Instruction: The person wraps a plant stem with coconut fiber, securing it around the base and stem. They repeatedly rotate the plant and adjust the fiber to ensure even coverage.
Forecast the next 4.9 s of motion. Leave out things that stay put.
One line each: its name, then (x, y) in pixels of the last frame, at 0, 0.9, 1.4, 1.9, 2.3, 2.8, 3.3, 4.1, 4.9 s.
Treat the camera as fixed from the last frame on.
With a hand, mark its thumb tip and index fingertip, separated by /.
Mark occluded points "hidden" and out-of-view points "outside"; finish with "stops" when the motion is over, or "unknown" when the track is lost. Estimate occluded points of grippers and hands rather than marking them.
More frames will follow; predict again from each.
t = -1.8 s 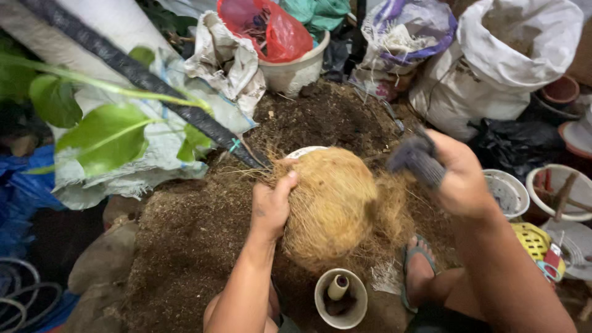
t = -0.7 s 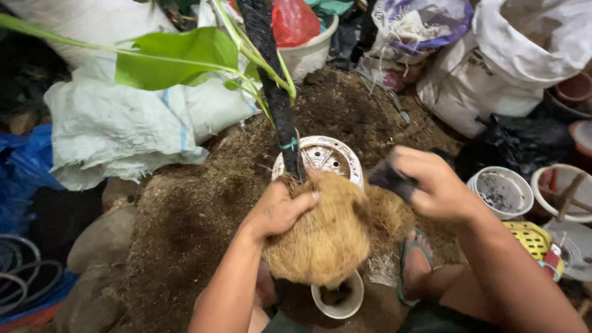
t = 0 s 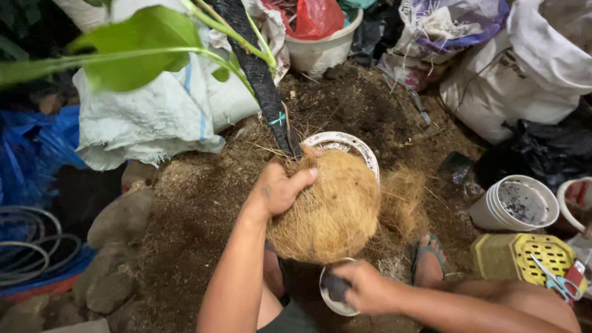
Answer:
leafy plant with coconut fiber ball and black pole: (328, 207) (342, 216) (334, 211) (353, 211) (326, 198) (330, 202) (339, 210) (328, 204) (320, 195)
left hand: (314, 174)/(321, 161) (333, 181)/(339, 165) (337, 168)/(331, 170) (336, 169)/(339, 169) (322, 159)/(312, 172) (311, 163)/(307, 155) (328, 171)/(330, 158) (323, 161)/(316, 169) (314, 155)/(304, 173)
right hand: (337, 287)/(336, 286) (363, 216)/(356, 207) (384, 234)/(369, 215) (348, 198)/(345, 196) (388, 223)/(366, 209) (332, 244)/(328, 239) (370, 112)/(354, 104) (375, 137)/(354, 121) (375, 228)/(355, 214)

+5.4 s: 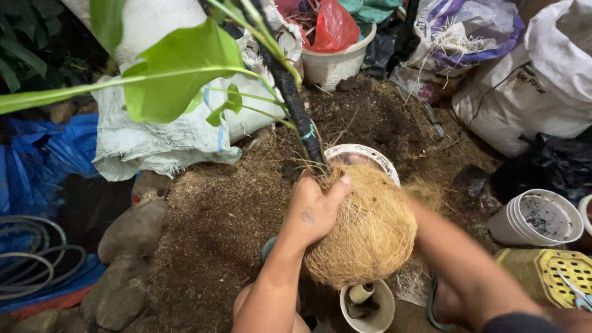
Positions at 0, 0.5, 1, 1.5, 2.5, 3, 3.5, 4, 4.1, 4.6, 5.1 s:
leafy plant with coconut fiber ball and black pole: (361, 225) (349, 197) (358, 202) (369, 203) (360, 196) (361, 218) (343, 210) (357, 220) (354, 221) (347, 218) (361, 224)
left hand: (346, 176)/(343, 177) (340, 160)/(322, 164) (373, 178)/(354, 167) (375, 179)/(367, 167) (338, 159)/(337, 166) (354, 173)/(348, 165) (331, 166)/(322, 180) (347, 174)/(344, 169) (344, 174)/(344, 169) (345, 174)/(340, 165) (347, 178)/(348, 174)
right hand: (342, 172)/(339, 167) (352, 263)/(349, 260) (386, 215)/(383, 214) (377, 152)/(369, 145) (347, 263)/(345, 264) (385, 129)/(368, 116) (364, 300)/(363, 295) (360, 159)/(349, 155) (357, 198)/(348, 194) (411, 224)/(393, 212) (350, 212)/(348, 213)

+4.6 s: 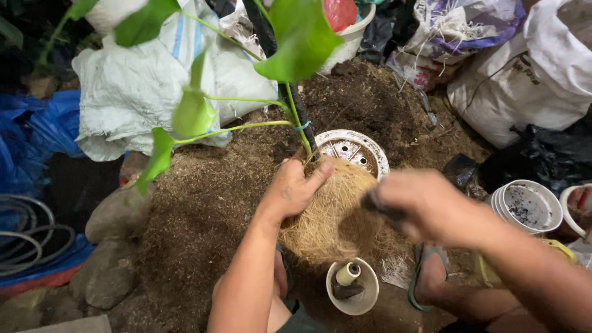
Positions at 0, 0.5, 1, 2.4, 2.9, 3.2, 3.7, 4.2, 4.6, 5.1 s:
leafy plant with coconut fiber ball and black pole: (331, 209) (345, 217) (329, 212) (361, 214) (320, 196) (327, 198) (326, 195) (328, 205) (340, 213) (329, 193)
left hand: (331, 164)/(326, 154) (331, 169)/(334, 164) (333, 164)/(328, 153) (349, 171)/(349, 155) (312, 149)/(302, 174) (315, 153)/(317, 160) (307, 142)/(296, 157) (332, 153)/(308, 168) (328, 160)/(329, 165) (321, 152)/(310, 154)
right hand: (396, 217)/(378, 204) (338, 202)/(335, 202) (378, 210)/(363, 194) (338, 137)/(330, 134) (444, 162)/(438, 171) (468, 87)/(463, 90) (332, 268)/(328, 259) (358, 136)/(354, 135) (339, 172)/(337, 170) (363, 252)/(361, 252)

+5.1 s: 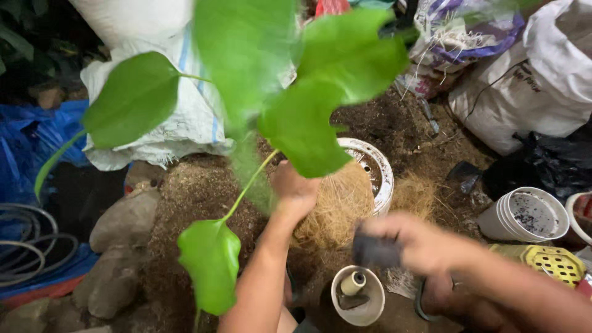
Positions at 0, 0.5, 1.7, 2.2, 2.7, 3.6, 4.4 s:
leafy plant with coconut fiber ball and black pole: (335, 202) (363, 215) (340, 198) (334, 206) (344, 205) (357, 205) (342, 186)
left hand: (328, 162)/(316, 164) (345, 173)/(338, 165) (297, 143)/(304, 152) (320, 156)/(308, 169) (321, 150)/(316, 161) (330, 153)/(326, 173) (320, 142)/(311, 168)
right hand: (371, 260)/(368, 260) (335, 146)/(331, 145) (351, 245)/(342, 235) (344, 154)/(335, 150) (341, 246)/(334, 231) (355, 164)/(350, 158) (380, 258)/(383, 263)

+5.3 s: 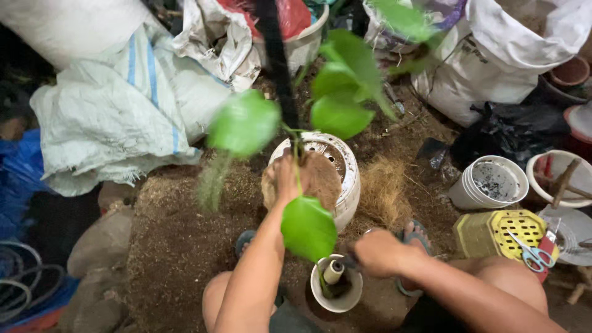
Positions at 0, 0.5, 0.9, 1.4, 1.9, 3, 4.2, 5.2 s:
leafy plant with coconut fiber ball and black pole: (307, 183) (319, 167) stops
left hand: (317, 154)/(296, 155) (328, 186)/(320, 183) (373, 207)/(366, 198) (368, 203)/(373, 192) (364, 201)/(363, 195) (362, 196)/(359, 188) (380, 206)/(378, 197) (375, 198)/(374, 191)
right hand: (360, 263)/(360, 254) (397, 176)/(404, 160) (367, 202)/(356, 193) (365, 203)/(350, 189) (362, 200)/(352, 188) (362, 197)/(356, 187) (372, 189)/(364, 179) (369, 198)/(364, 180)

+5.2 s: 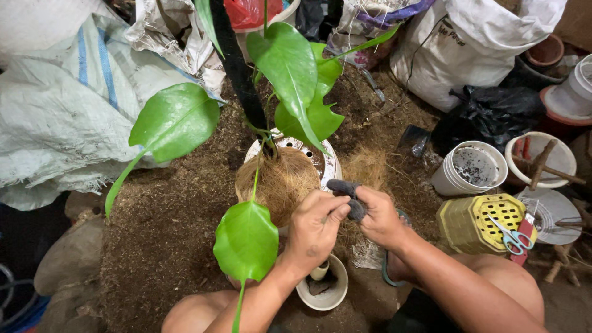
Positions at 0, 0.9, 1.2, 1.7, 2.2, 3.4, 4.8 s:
leafy plant with coconut fiber ball and black pole: (278, 185) (278, 185) (278, 185) (289, 195) (285, 196) (262, 230) (261, 257)
left hand: (347, 209)/(346, 200) (357, 222)/(346, 208) (277, 182)/(271, 189) (285, 185)/(282, 158) (268, 167)/(274, 161) (231, 161)/(240, 159) (248, 197)/(251, 198)
right hand: (342, 204)/(336, 184) (344, 193)/(350, 166) (373, 171)/(370, 169) (359, 186)/(353, 176) (348, 185)/(343, 178) (312, 209)/(278, 203) (273, 128)/(267, 125)

